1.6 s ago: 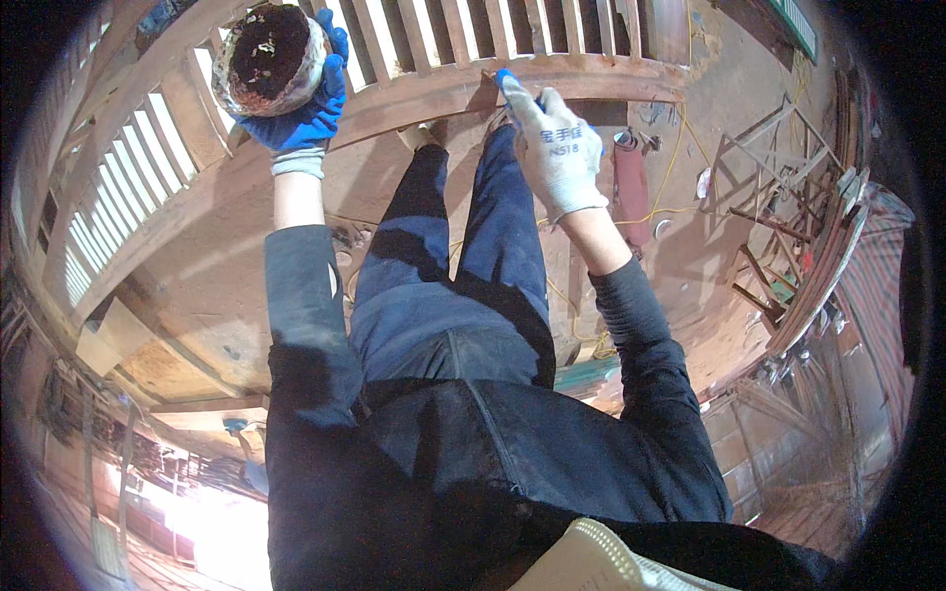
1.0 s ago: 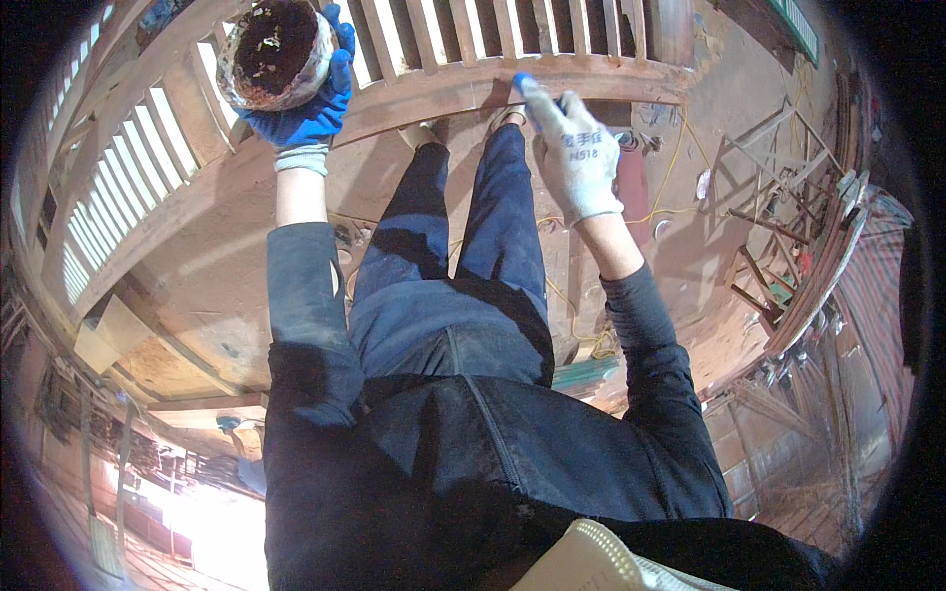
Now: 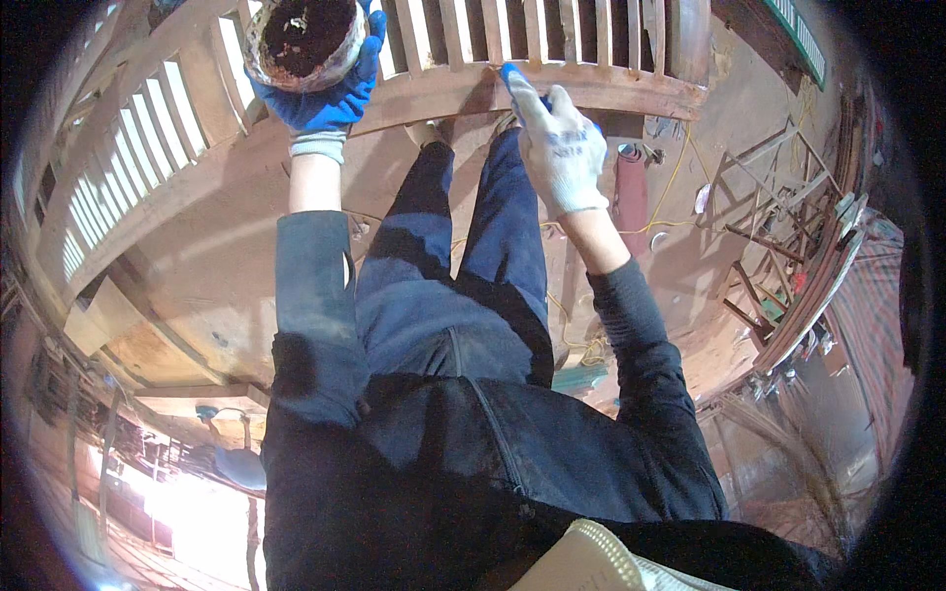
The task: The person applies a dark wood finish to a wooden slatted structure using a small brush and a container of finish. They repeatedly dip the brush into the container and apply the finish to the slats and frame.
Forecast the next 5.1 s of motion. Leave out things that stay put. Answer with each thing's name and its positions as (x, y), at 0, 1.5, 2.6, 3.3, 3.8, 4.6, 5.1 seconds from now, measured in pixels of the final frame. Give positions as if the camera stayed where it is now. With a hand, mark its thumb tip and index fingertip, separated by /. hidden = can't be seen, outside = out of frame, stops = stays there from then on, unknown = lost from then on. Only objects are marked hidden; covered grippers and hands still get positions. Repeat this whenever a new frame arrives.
crusted round container of dark finish: (305, 38) hidden (296, 36) (282, 38) (388, 106) (363, 234) (367, 259)
small flat metal applicator blade: (500, 69) (496, 74) hidden (606, 136) (562, 165) hidden hidden
right hand: (528, 132)/(507, 77) (525, 131)/(503, 81) (623, 150)/(631, 134) (616, 149)/(618, 138) (596, 198)/(602, 161) (425, 264)/(414, 250) (432, 296)/(413, 286)

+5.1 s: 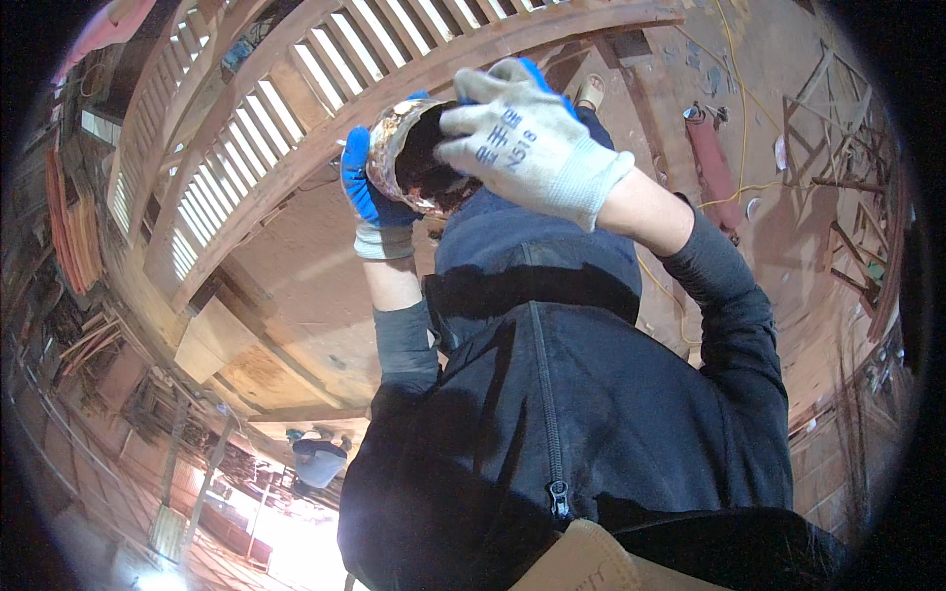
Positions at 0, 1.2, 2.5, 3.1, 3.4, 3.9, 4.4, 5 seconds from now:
crusted round container of dark finish: (423, 155) hidden (444, 139) (462, 153) (465, 147) (452, 143) (459, 135) (360, 109)
small flat metal applicator blade: hidden hidden hidden hidden hidden (478, 150) (484, 147) (571, 103)
right hand: (467, 155)/(452, 153) (476, 160)/(461, 146) (491, 136)/(476, 124) (507, 142)/(497, 134) (513, 149)/(495, 134) (508, 158)/(485, 137) (521, 128)/(510, 124) (586, 106)/(568, 106)

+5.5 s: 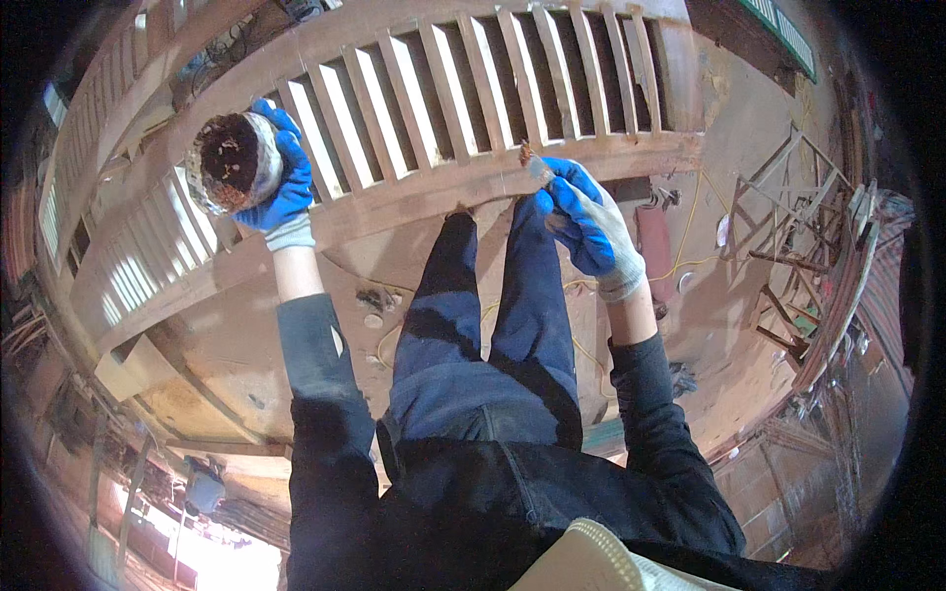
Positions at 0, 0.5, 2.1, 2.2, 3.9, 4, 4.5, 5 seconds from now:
small flat metal applicator blade: (537, 168) (550, 60) (536, 16) (535, 27) (564, 49) (537, 33) outside (512, 7)
left hand: (207, 184)/(252, 105) (227, 160)/(245, 115) stops
right hand: (556, 178)/(540, 162) (576, 66)/(554, 53) (570, 60)/(550, 21) (568, 71)/(549, 32) (588, 63)/(568, 44) (565, 55)/(550, 33) (575, 13)/outside (539, 29)/(526, 3)

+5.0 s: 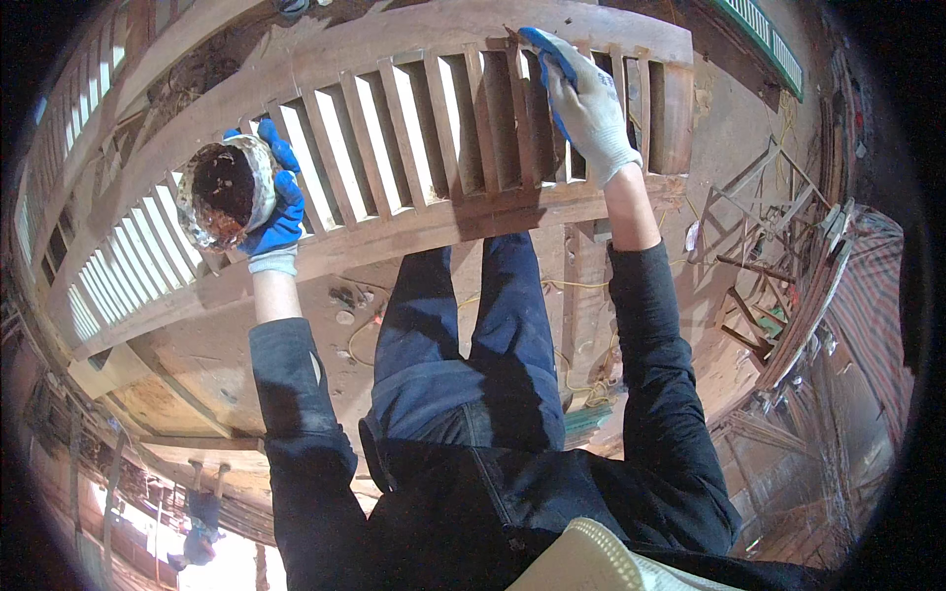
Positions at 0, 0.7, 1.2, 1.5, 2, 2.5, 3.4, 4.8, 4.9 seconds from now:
small flat metal applicator blade: (519, 38) (510, 48) (505, 42) (501, 52) (515, 30) (467, 60) (467, 58) (427, 48) (429, 67)
right hand: (543, 65)/(533, 35) (547, 79)/(529, 47) (544, 85)/(524, 50) (537, 84)/(515, 50) (552, 65)/(534, 29) (516, 96)/(482, 58) (510, 83)/(485, 56) (473, 86)/(442, 50) (470, 95)/(442, 64)

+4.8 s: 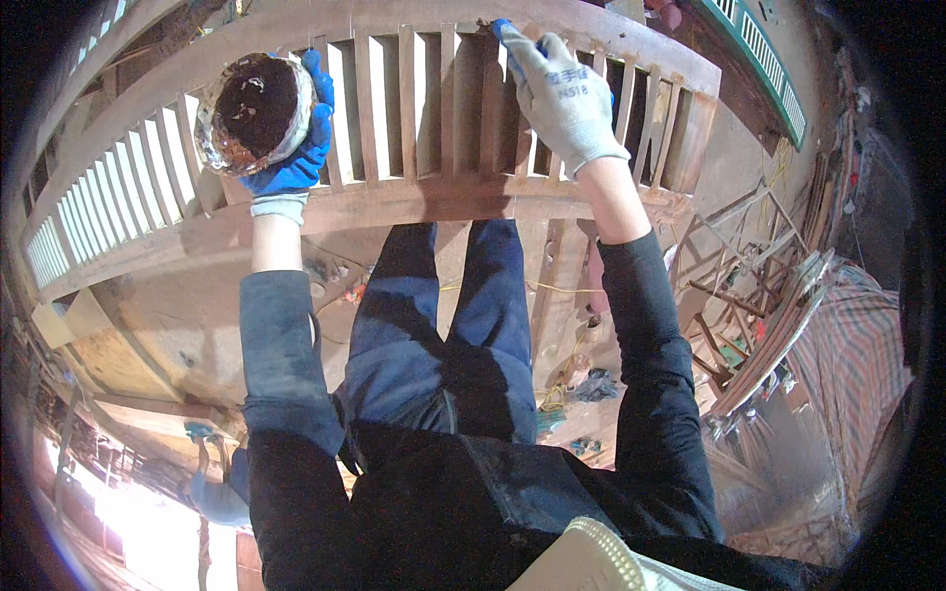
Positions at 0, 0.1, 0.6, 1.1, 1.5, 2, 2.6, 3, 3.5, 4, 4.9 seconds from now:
crusted round container of dark finish: (254, 112) (256, 115) (258, 114) (262, 109) (265, 107) (263, 112) (267, 106) (270, 105) (270, 104) (278, 100) (279, 99)
small flat metal applicator blade: (488, 27) (483, 46) (495, 26) (486, 29) (499, 27) (500, 27) (452, 41) (456, 24) (454, 37) (464, 32) (410, 37)
left hand: (233, 113)/(271, 65) (233, 113)/(272, 64) (231, 115)/(279, 63) (232, 111)/(295, 61) (235, 110)/(282, 59) (239, 110)/(284, 61) (233, 109)/(299, 59) stops
right hand: (521, 74)/(502, 32) (516, 81)/(497, 46) (527, 52)/(513, 22) (513, 82)/(496, 36) (528, 61)/(513, 26) (534, 59)/(513, 24) (501, 78)/(471, 40) (500, 64)/(469, 27) (502, 68)/(475, 34) (502, 72)/(482, 38) (458, 69)/(421, 37)

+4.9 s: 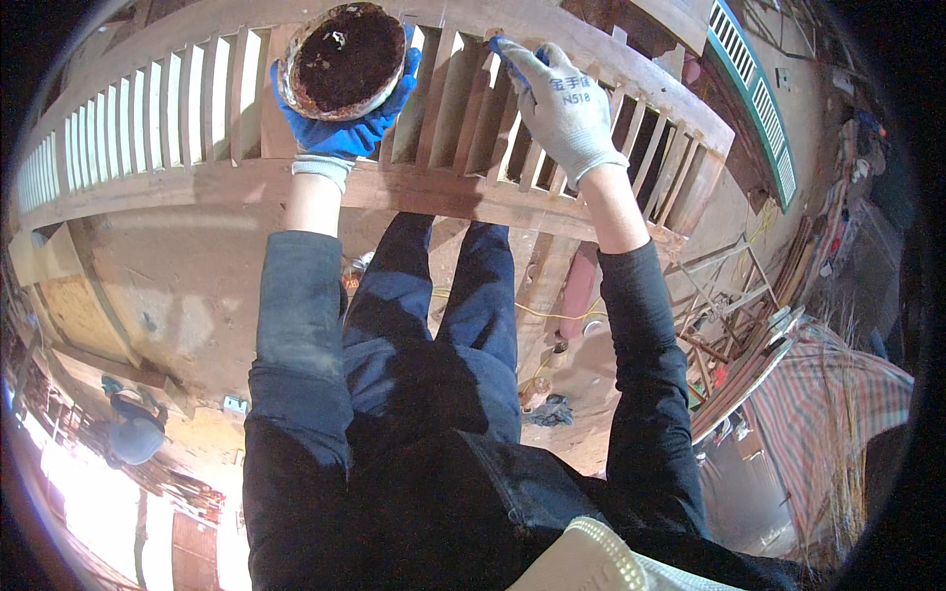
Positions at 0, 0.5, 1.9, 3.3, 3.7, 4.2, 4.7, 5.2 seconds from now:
crusted round container of dark finish: (343, 62) (347, 61) (352, 65) (352, 63) (351, 60) (204, 127) (226, 115) (227, 110)
small flat metal applicator blade: (489, 41) (490, 33) (452, 25) (528, 37) (503, 51) (424, 20) (424, 26) (419, 30)
left hand: (299, 62)/(373, 27) (301, 58)/(373, 24) (302, 62)/(377, 28) (297, 63)/(373, 26) (297, 62)/(372, 24) (186, 127)/(225, 70) (199, 123)/(247, 64) (204, 119)/(252, 63)
right hand: (523, 83)/(500, 45) (528, 82)/(505, 43) (491, 68)/(467, 29) (551, 70)/(539, 31) (543, 72)/(527, 46) (466, 59)/(443, 20) (450, 64)/(438, 28) (445, 75)/(430, 35)

